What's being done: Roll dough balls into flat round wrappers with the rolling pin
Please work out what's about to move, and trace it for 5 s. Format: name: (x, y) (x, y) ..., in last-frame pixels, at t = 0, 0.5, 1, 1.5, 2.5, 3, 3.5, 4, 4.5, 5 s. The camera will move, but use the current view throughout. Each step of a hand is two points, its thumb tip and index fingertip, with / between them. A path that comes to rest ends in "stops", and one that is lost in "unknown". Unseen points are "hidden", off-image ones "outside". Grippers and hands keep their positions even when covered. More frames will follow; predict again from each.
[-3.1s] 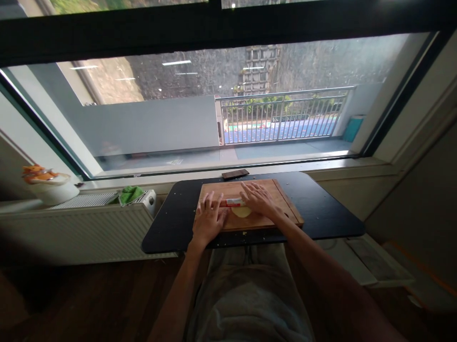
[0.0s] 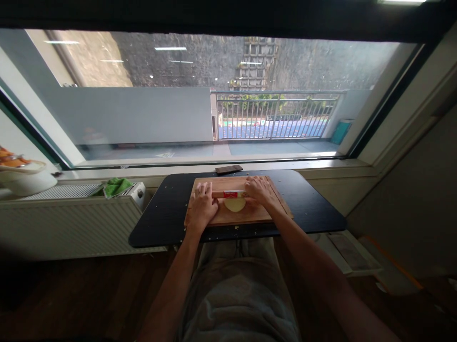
wooden rolling pin with red label: (230, 195) (230, 192) (230, 191) (231, 193) (231, 201) (232, 200) (229, 191) (230, 190) (230, 185) (230, 190)
left hand: (214, 197)/(212, 182) (215, 196)/(212, 182) (216, 196)/(213, 183) (219, 195)/(215, 188) (209, 196)/(213, 201) (213, 192)/(212, 186) (213, 182)/(210, 174) (213, 181)/(212, 180) (212, 179)/(212, 176) (213, 183)/(212, 183)

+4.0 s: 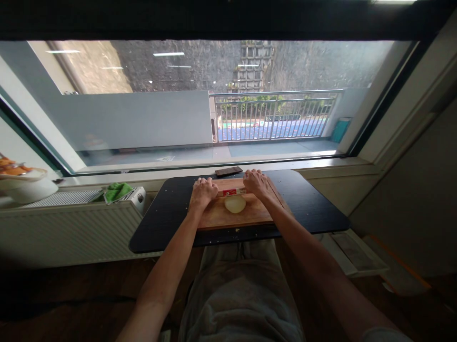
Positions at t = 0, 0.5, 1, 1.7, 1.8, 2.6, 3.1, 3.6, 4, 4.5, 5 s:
wooden rolling pin with red label: (230, 192) (230, 187) (230, 192) (232, 197) (233, 198) (232, 198) (232, 199) stops
left hand: (213, 183)/(211, 182) (212, 181)/(212, 179) (213, 186)/(212, 185) (213, 194)/(214, 196) (214, 195)/(213, 198) (215, 195)/(214, 190) (216, 190)/(217, 185) (215, 191)/(217, 185) stops
right hand: (246, 175)/(246, 176) (246, 176)/(246, 177) (247, 186)/(246, 182) (251, 192)/(252, 196) (252, 192)/(252, 196) (247, 190)/(247, 190) (246, 190)/(242, 177) (245, 195)/(237, 182) (246, 195)/(238, 182) (245, 193)/(238, 191) (245, 192)/(239, 190)

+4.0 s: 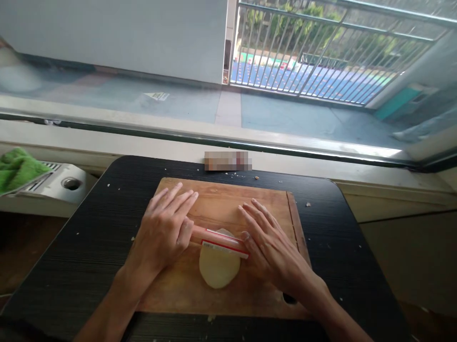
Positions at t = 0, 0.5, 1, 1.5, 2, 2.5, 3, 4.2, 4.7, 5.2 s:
wooden rolling pin with red label: (218, 241) (220, 238) (219, 237) (221, 234) (221, 225) (222, 229) (219, 214) (216, 239) (216, 217) (215, 213)
left hand: (186, 217)/(200, 193) (189, 215)/(199, 195) (186, 216)/(196, 196) (189, 217)/(192, 206) (191, 212)/(196, 202) (187, 221)/(189, 217) unknown
right hand: (244, 234)/(234, 204) (242, 233)/(231, 215) (243, 228)/(234, 212) (254, 224)/(254, 199) (253, 219)/(252, 196) (252, 230)/(246, 220) (251, 219)/(245, 211) (251, 241)/(247, 233) (248, 213)/(238, 196) (246, 205)/(242, 196)

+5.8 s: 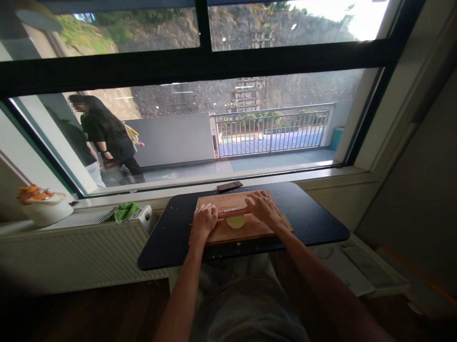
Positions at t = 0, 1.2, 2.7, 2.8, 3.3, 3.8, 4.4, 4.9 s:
wooden rolling pin with red label: (231, 212) (246, 168) (236, 189) (235, 185) (234, 191) (239, 179) (235, 183) (247, 186)
right hand: (247, 199)/(248, 199) (232, 153)/(241, 162) (220, 181)/(230, 184) (219, 180)/(230, 183) (220, 188)/(229, 193) (226, 175)/(235, 178) (223, 175)/(231, 176) (233, 194)/(239, 199)

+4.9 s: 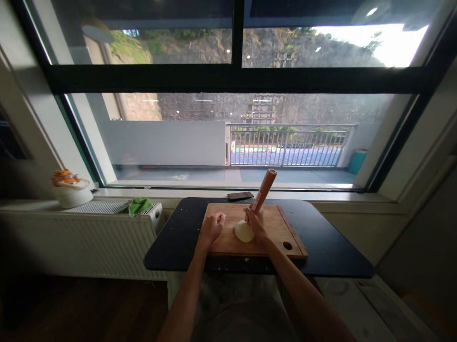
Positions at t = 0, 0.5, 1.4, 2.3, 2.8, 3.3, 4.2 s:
wooden rolling pin with red label: (260, 199) (231, 211) (227, 209) (241, 213) (243, 212) (243, 213) (238, 219)
left hand: (224, 214)/(228, 218) (223, 215)/(225, 219) (211, 205)/(203, 195) (228, 212)/(228, 211) (259, 235)/(254, 222) (259, 234)/(258, 228) (229, 203)/(228, 204)
right hand: (245, 205)/(250, 211) (234, 217)/(239, 220) (240, 218)/(242, 219) (254, 212)/(256, 214) (254, 215)/(257, 217) (254, 218)/(255, 216) (254, 224)/(255, 224)

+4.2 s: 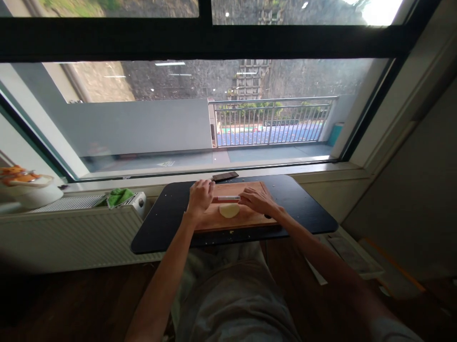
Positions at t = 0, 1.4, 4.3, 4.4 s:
wooden rolling pin with red label: (224, 199) (228, 201) (228, 208) (229, 208)
left hand: (213, 184)/(213, 186) (212, 191)/(211, 182) (214, 205)/(213, 206) unknown
right hand: (240, 201)/(240, 201) (243, 188)/(242, 187) (242, 206)/(239, 200) (241, 204)/(238, 198)

